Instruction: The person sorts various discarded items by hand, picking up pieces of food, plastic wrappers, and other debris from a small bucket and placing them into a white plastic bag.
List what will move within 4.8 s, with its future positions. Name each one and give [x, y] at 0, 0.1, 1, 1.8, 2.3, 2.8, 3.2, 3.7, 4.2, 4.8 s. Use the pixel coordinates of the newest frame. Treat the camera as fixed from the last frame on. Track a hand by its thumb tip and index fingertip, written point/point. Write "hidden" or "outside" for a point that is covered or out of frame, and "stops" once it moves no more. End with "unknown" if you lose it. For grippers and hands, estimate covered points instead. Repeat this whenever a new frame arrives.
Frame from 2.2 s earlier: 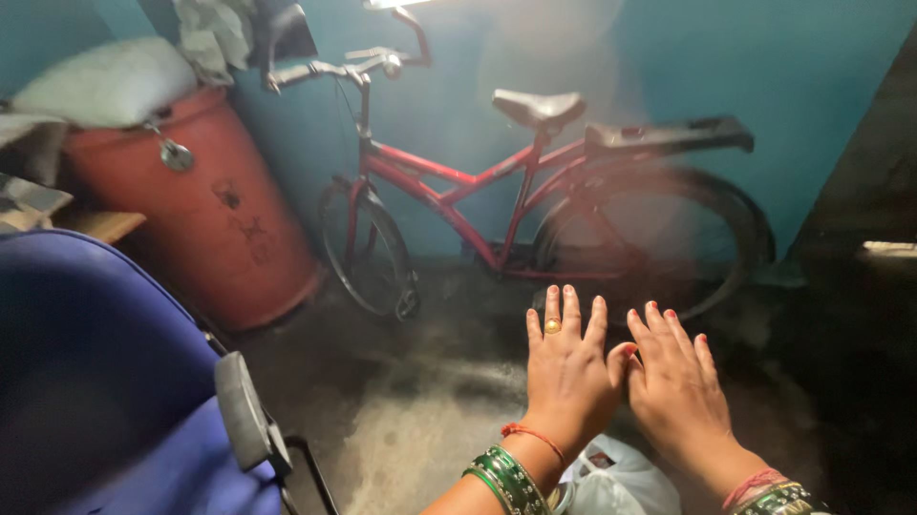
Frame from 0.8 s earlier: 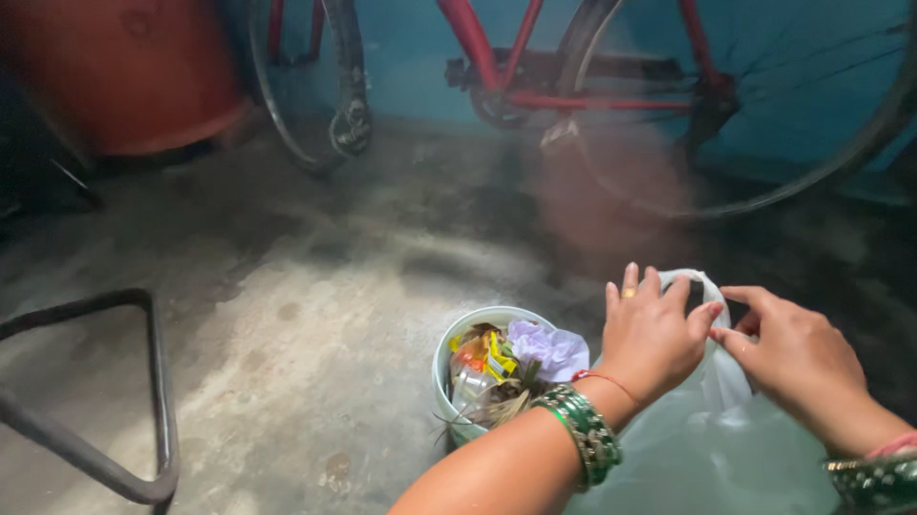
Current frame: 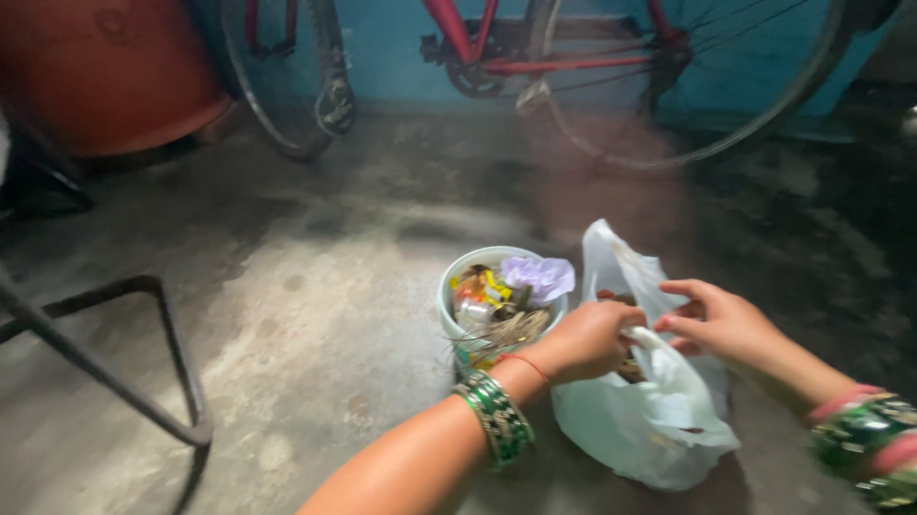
white plastic carrier bag: [645, 386] [629, 396] [617, 461] [616, 476] [629, 472] [636, 462] [633, 470] [616, 486] [618, 488] [621, 492]
bunch of dried leaves: [504, 333] [504, 333] [504, 333] [504, 333] [504, 333] [504, 333] [504, 333] [529, 429] [553, 429] [578, 386]
left hand: [632, 345]/[643, 332] [615, 367]/[625, 354] [561, 425]/[587, 412] [594, 416]/[604, 405] [591, 459]/[587, 460] [614, 463]/[630, 436] [596, 460]/[594, 463] [552, 415]/[553, 415] [576, 384]/[582, 379] [563, 342]/[567, 334]
right hand: [663, 315]/[660, 288] [642, 330]/[640, 300] [629, 400]/[626, 390] [618, 433]/[623, 401] [625, 447]/[647, 422] [661, 445]/[650, 408] [655, 460]/[639, 444] [628, 470]/[610, 437] [629, 469]/[620, 438] [637, 467]/[628, 434]

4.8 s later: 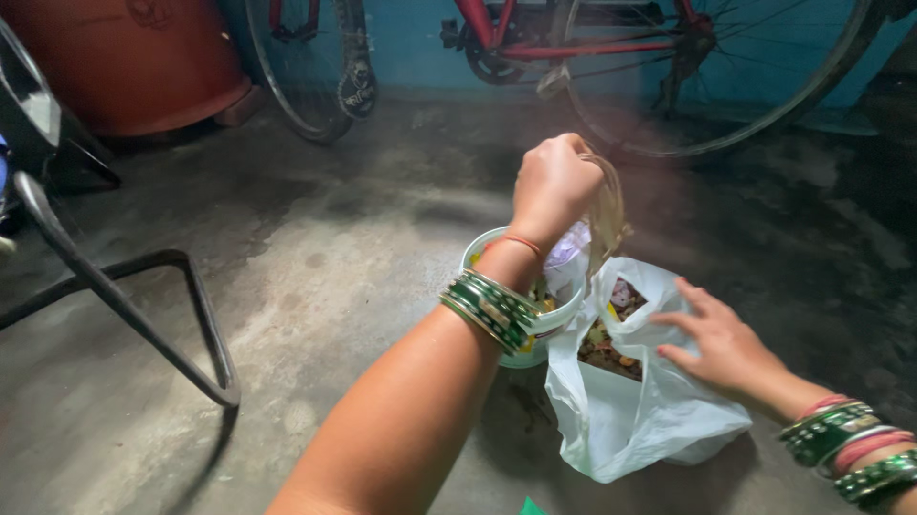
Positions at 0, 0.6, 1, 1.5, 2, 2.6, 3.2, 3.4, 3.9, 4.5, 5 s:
white plastic carrier bag: [642, 379] [647, 387] [647, 381] [635, 370] [635, 378] [632, 374] [625, 376] [622, 373] [634, 378] [637, 375] [643, 379]
bunch of dried leaves: [606, 212] [631, 228] [616, 233] [588, 252] [605, 329] [560, 345] stops
clear plastic cup: [490, 280] [490, 280] [490, 280] [490, 280] [490, 280] [490, 280] [492, 288] [493, 284] [553, 268] [615, 357] [623, 358]
left hand: [584, 161]/[588, 157] [602, 184]/[608, 180] [580, 172]/[589, 173] [599, 205]/[602, 202] [599, 357]/[598, 350] [548, 243]/[558, 237] [515, 285]/[514, 283] [510, 275]/[509, 272] [577, 252]/[582, 249] [621, 321]/[632, 307] [555, 367]/[551, 359]
right hand: [662, 351]/[651, 313] [655, 344]/[645, 326] [613, 401]/[601, 366] [696, 271]/[686, 222] [655, 313]/[640, 286] [657, 301]/[650, 259] [631, 302]/[647, 254] [628, 307]/[641, 259] [647, 295]/[656, 250] [672, 275]/[685, 236] [639, 349]/[645, 292]

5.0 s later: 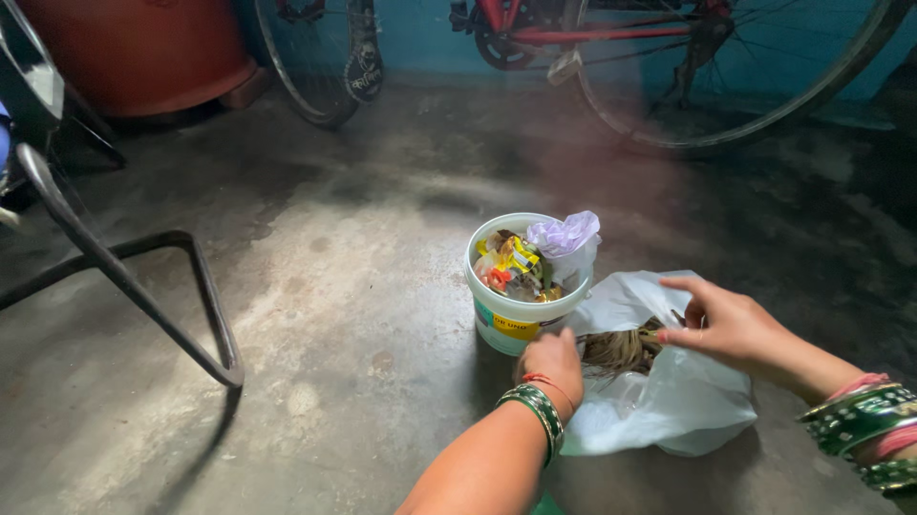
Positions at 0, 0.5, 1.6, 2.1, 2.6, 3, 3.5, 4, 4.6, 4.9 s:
white plastic carrier bag: [659, 369] [665, 363] [659, 349] [652, 342] [650, 343] [666, 355] [671, 355] [659, 351] stops
crumpled lilac wrapper: [563, 235] [563, 235] [563, 235] [570, 223] [591, 184] [702, 260] [660, 314] [664, 345] [658, 295] [658, 295]
left hand: [567, 357]/[563, 348] [599, 283]/[600, 286] [529, 234]/[531, 227] [552, 266]/[553, 262] [586, 204]/[580, 211] [699, 269]/[689, 272] [623, 348]/[621, 335] [646, 354]/[637, 349] [594, 250]/[601, 247] [525, 248]/[530, 233]
right hand: [658, 339]/[665, 281] [717, 351]/[706, 292] [677, 270]/[713, 198] [661, 274]/[691, 209] [689, 271]/[729, 202] [725, 279]/[775, 200] [731, 284]/[771, 202] [726, 267]/[776, 195] [702, 273]/[739, 195] [698, 276]/[730, 199]

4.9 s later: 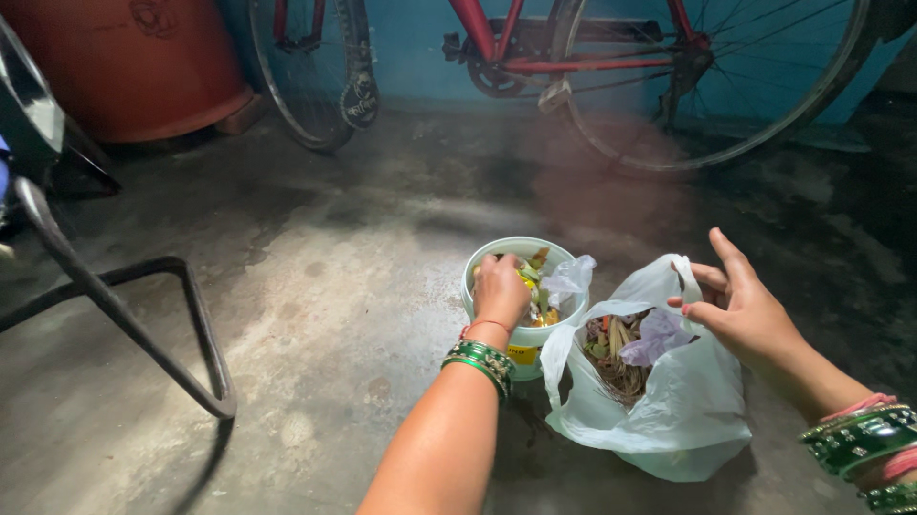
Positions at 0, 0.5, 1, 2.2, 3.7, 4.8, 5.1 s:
yellow and brown snack wrapper: [526, 282] [511, 263] [532, 236] [635, 319] [661, 340] stops
yellow plastic packet: [479, 273] [479, 273] [479, 273] [479, 273] [573, 214] [617, 349] [618, 356]
left hand: [518, 279]/[522, 264] [527, 292]/[528, 287] [547, 250]/[544, 248] [610, 297]/[611, 289] [577, 233]/[580, 234] [608, 359]/[609, 353] [600, 309]/[610, 304]
right hand: [690, 308]/[718, 232] [683, 308]/[707, 230] [687, 307]/[712, 231] [726, 292]/[796, 224] [692, 303]/[734, 226] [695, 312]/[724, 233] [680, 307]/[707, 230]

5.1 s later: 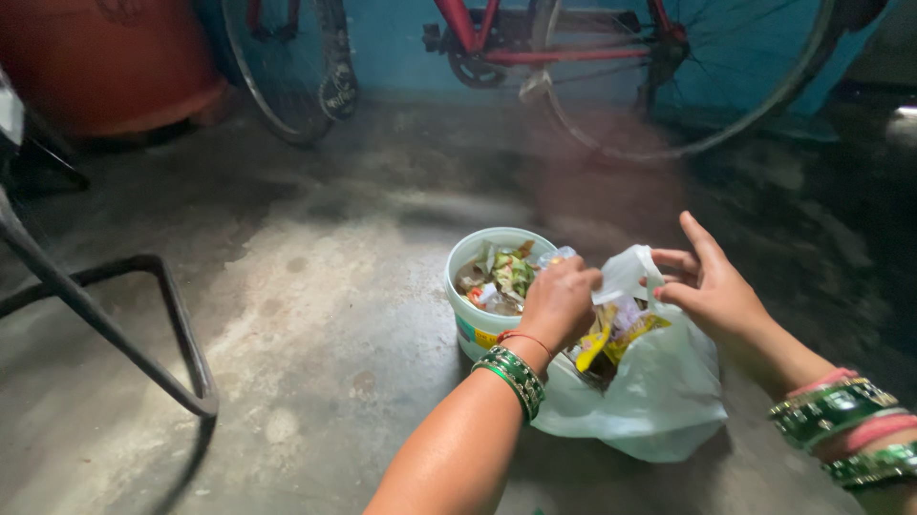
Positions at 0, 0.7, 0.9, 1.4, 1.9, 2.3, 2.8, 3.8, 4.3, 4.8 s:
white plastic carrier bag: [630, 369] [618, 355] [618, 357] [617, 358] [619, 363] [629, 371] [621, 370] [630, 379] [629, 382] [646, 371]
small translucent plastic bag: [559, 259] [559, 259] [550, 253] [527, 234] [549, 234] [634, 284] [607, 370] [618, 343] stops
left hand: [584, 295]/[593, 290] [545, 289]/[547, 285] [537, 272]/[537, 264] [509, 232]/[491, 215] [516, 234]/[516, 217] [593, 281]/[605, 269] [581, 372]/[585, 370] [572, 341]/[574, 334] [543, 348]/[539, 346] [586, 283]/[589, 270]
right hand: [661, 292]/[686, 217] [652, 295]/[670, 218] [655, 296]/[676, 221] [661, 293]/[681, 220] [668, 292]/[691, 219] [698, 266]/[716, 212] [694, 270]/[692, 213] [655, 307]/[642, 260] [656, 308]/[645, 263] [679, 282]/[671, 237]

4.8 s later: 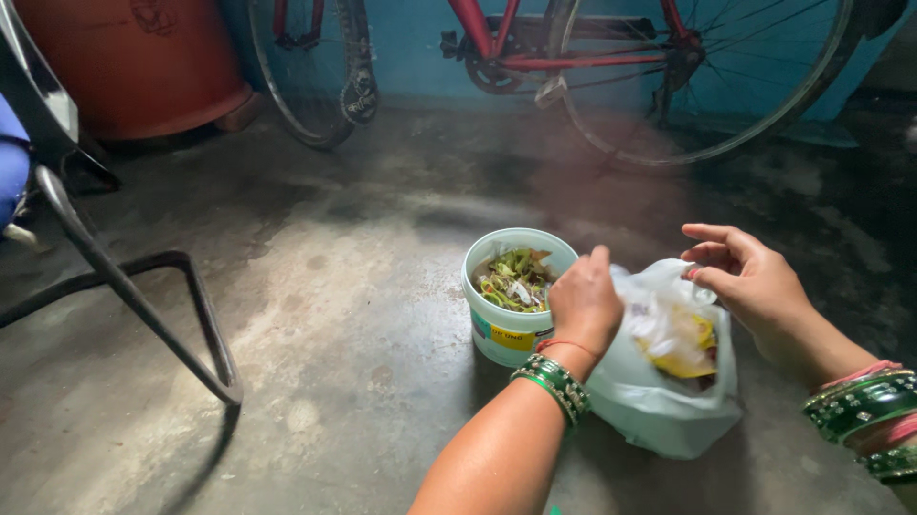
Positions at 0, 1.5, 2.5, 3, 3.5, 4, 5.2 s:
white plastic carrier bag: [662, 365] [633, 345] [639, 359] [650, 364] [645, 358] [657, 359] [652, 352]
handful of vegetable peels: [514, 282] [532, 289] [602, 245] [645, 309] [643, 337] [637, 328] hidden
left hand: [602, 279]/[605, 267] [533, 299]/[553, 288] [606, 235]/[605, 214] [645, 296]/[653, 286] [639, 316]/[649, 312] [621, 305]/[637, 298] [569, 253]/[574, 247]
right hand: [695, 277]/[687, 234] [652, 287]/[640, 246] [691, 268]/[683, 229] [706, 260]/[701, 223] [700, 270]/[692, 229] [671, 284]/[664, 246] [682, 270]/[675, 238]

